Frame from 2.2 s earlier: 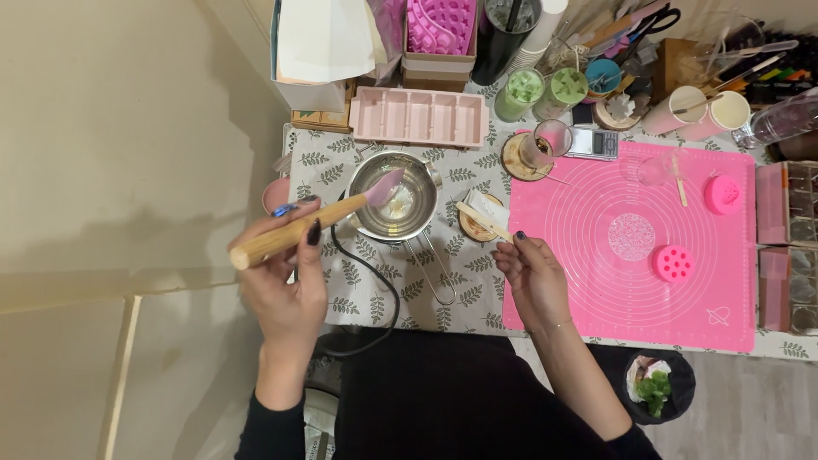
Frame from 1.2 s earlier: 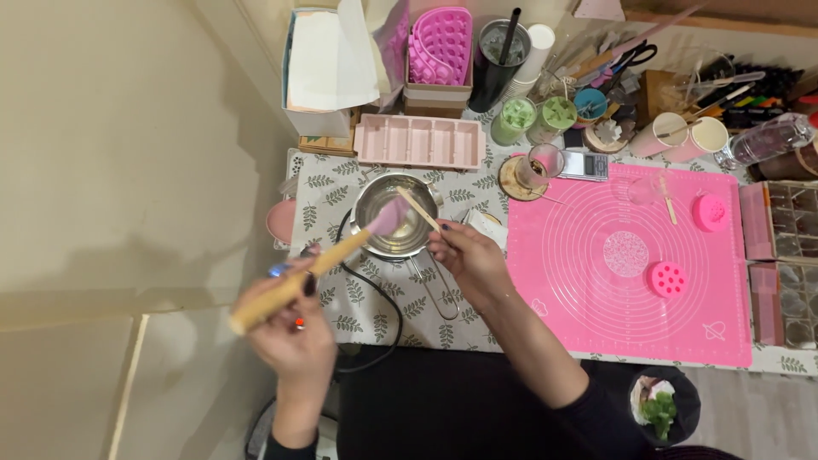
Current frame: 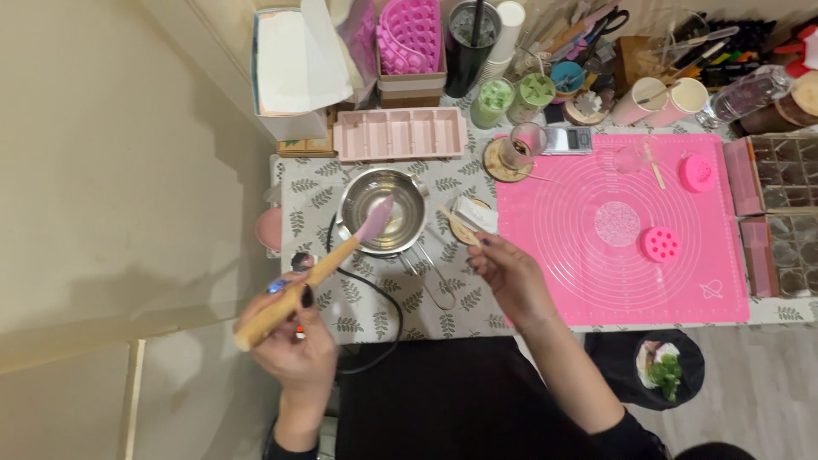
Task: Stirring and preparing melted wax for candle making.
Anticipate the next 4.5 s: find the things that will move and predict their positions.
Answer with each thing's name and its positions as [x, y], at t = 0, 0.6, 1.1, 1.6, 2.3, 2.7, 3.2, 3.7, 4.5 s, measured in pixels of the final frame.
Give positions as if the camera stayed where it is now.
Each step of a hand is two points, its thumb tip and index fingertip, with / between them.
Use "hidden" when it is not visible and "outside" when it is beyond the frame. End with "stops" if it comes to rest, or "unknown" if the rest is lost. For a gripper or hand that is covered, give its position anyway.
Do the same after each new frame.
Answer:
pink silicone spatula with wooden handle: [332, 261] [332, 268] [354, 272] [423, 242] [426, 241] [430, 260] [409, 268] [418, 265] [417, 263]
flat wooden craft stick: [460, 226] [502, 200] [503, 192] [505, 205] stops
left hand: [308, 294]/[273, 293] [305, 297]/[272, 303] [342, 296]/[311, 294] [445, 278]/[381, 251] [437, 280]/[441, 281] [425, 282]/[432, 285] [420, 288]/[428, 291] [417, 283]/[427, 290] [413, 289]/[418, 288]
right hand: [490, 247]/[479, 237] [515, 216]/[511, 212] [511, 213]/[520, 217] [412, 251]/[409, 242] [415, 245]/[410, 234] [420, 257]/[416, 245] [394, 263]/[393, 251] [409, 262]/[404, 248] [405, 261]/[398, 249]

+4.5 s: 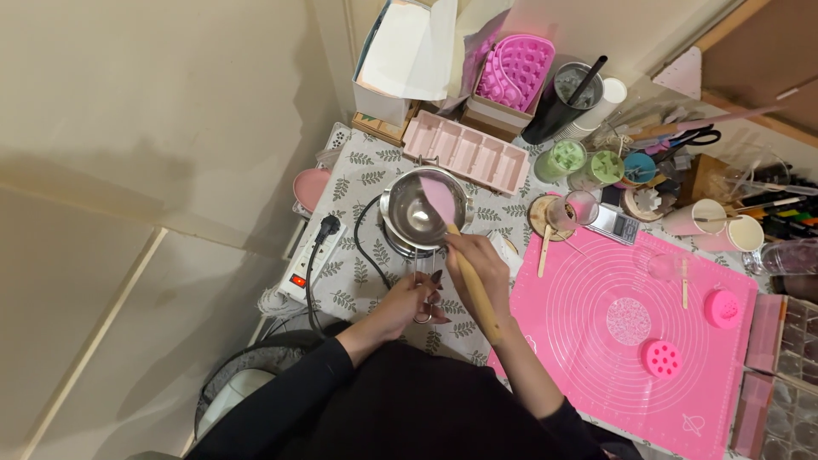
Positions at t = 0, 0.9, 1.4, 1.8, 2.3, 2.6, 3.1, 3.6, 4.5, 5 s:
pink silicone spatula with wooden handle: [461, 257] [458, 258] [477, 240] [483, 222] [480, 224] [499, 222] [499, 220] [496, 222] [492, 210] [502, 202]
left hand: [432, 285]/[436, 287] [413, 280]/[419, 284] [405, 274]/[398, 282] [390, 263]/[384, 270] [377, 262]/[367, 240] [362, 256]/[360, 226] [358, 242]/[363, 213] [354, 232]/[367, 206] stops
right hand: [451, 250]/[449, 235] [446, 252]/[442, 240] [470, 241]/[462, 224] [474, 224]/[464, 206] [469, 228]/[458, 211] [492, 226]/[480, 214] [485, 224]/[473, 211] [481, 228]/[468, 218] [488, 222]/[474, 215] [499, 212]/[487, 203]

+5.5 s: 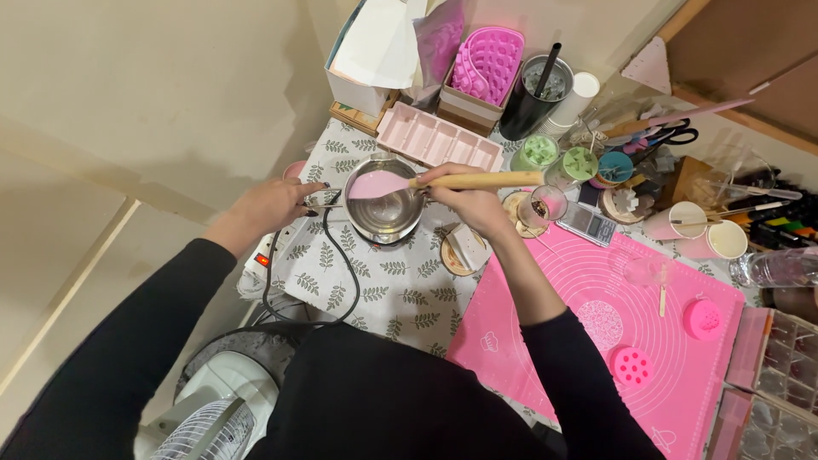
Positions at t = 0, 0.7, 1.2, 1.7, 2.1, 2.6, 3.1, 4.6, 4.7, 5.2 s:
pink silicone spatula with wooden handle: [437, 183] [440, 181] [434, 173] [426, 186] [429, 199] [432, 193] [434, 180] [456, 198] [449, 199] [447, 177]
steel melting pot with wire handle: [383, 198] [379, 199] [377, 200] [379, 201] [386, 199] [395, 200] [403, 204] stops
left hand: [303, 212]/[321, 186] [301, 213]/[319, 186] [300, 214]/[317, 187] [300, 214]/[320, 189] [310, 215]/[327, 187] [324, 228]/[333, 196] [348, 258]/[348, 234] [391, 268]/[394, 277] [391, 267]/[395, 274] [383, 256]/[386, 269]
right hand: [432, 190]/[422, 182] [432, 191]/[423, 182] [428, 181]/[419, 172] [416, 198]/[403, 192] [420, 214]/[405, 208] [422, 212]/[409, 209] [426, 198]/[413, 198] [440, 205]/[438, 203] [432, 207]/[434, 206] [433, 186]/[433, 181]

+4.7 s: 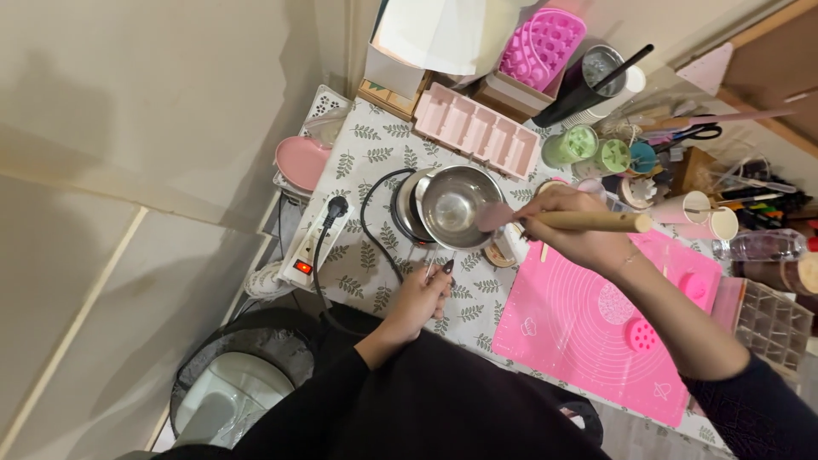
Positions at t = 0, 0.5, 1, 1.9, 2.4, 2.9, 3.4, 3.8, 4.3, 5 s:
pink silicone spatula with wooden handle: [547, 218] [544, 194] [526, 176] [543, 213] [540, 179] [514, 148] [489, 150] [554, 202] [542, 171] [524, 209]
left hand: [449, 276]/[451, 282] [443, 265]/[443, 278] [443, 266]/[440, 278] [434, 260]/[432, 273] [433, 255]/[432, 270] [427, 261]/[422, 274] [427, 257]/[419, 273] [428, 256]/[425, 273] [426, 255]/[425, 273] [427, 265]/[429, 276]
right hand: [528, 226]/[523, 223] [527, 203]/[522, 196] [512, 191]/[507, 185] [519, 216]/[519, 214] [519, 188]/[521, 185] [504, 165]/[497, 154] [474, 170]/[480, 171] [532, 205]/[530, 204] [526, 185]/[524, 178] [502, 214]/[503, 216]

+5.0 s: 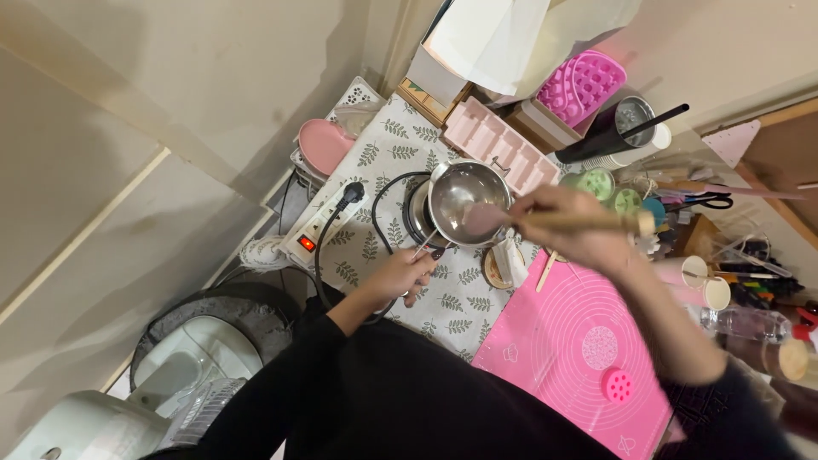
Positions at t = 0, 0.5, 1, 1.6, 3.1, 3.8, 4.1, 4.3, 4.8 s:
pink silicone spatula with wooden handle: [542, 221] [501, 259] [495, 251] [483, 257] [496, 259] [512, 255] [532, 262] [516, 249] [522, 240]
steel melting pot with wire handle: [469, 203] [464, 202] [465, 203] [463, 202] [461, 205] [457, 214] [456, 218] [454, 214] [446, 214]
left hand: [434, 261]/[433, 272] [439, 263]/[439, 278] [439, 261]/[436, 280] [437, 260]/[437, 279] [423, 254]/[420, 267] [405, 257]/[391, 243] [393, 246]/[375, 233] [386, 234]/[373, 220] [375, 220]/[369, 203]
right hand: [520, 222]/[519, 225] [485, 254]/[484, 242] [485, 241]/[488, 229] [472, 252]/[476, 240] [484, 249]/[485, 239] [505, 249]/[503, 241] [520, 261]/[514, 254] [507, 253]/[503, 240] [512, 249]/[500, 239]

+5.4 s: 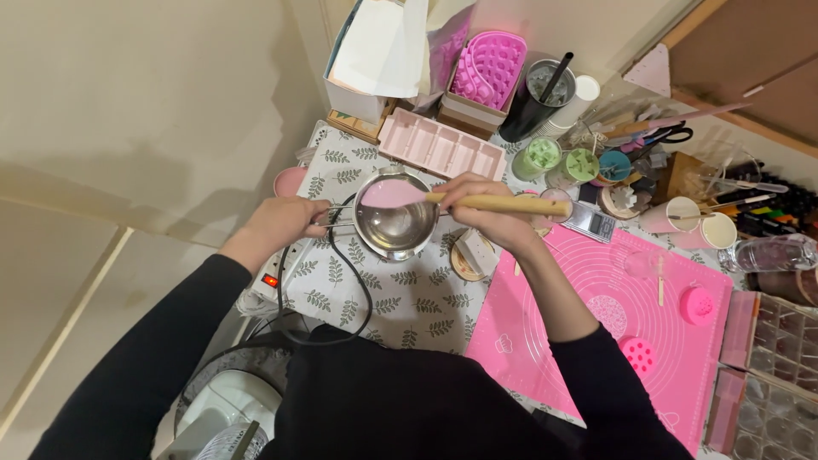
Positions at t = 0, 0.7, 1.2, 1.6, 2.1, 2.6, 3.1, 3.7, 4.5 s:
pink silicone spatula with wooden handle: [458, 201] [451, 188] [437, 193] [458, 218] [448, 244] [443, 241] [433, 243] [440, 251] [484, 258]
left hand: [324, 233]/[322, 212] [322, 232]/[315, 217] [323, 232]/[313, 218] [326, 237]/[314, 224] [332, 259]/[313, 252] [333, 259]/[310, 255] [345, 270]/[326, 267] [360, 277]/[339, 277] [392, 292]/[396, 286]
right hand: [454, 214]/[442, 210] [449, 202]/[444, 200] [430, 203]/[426, 204] [448, 238]/[439, 235] [438, 246]/[430, 239] [429, 241]/[420, 233] [421, 241]/[416, 230] [424, 244]/[426, 235] [486, 251]/[483, 247]

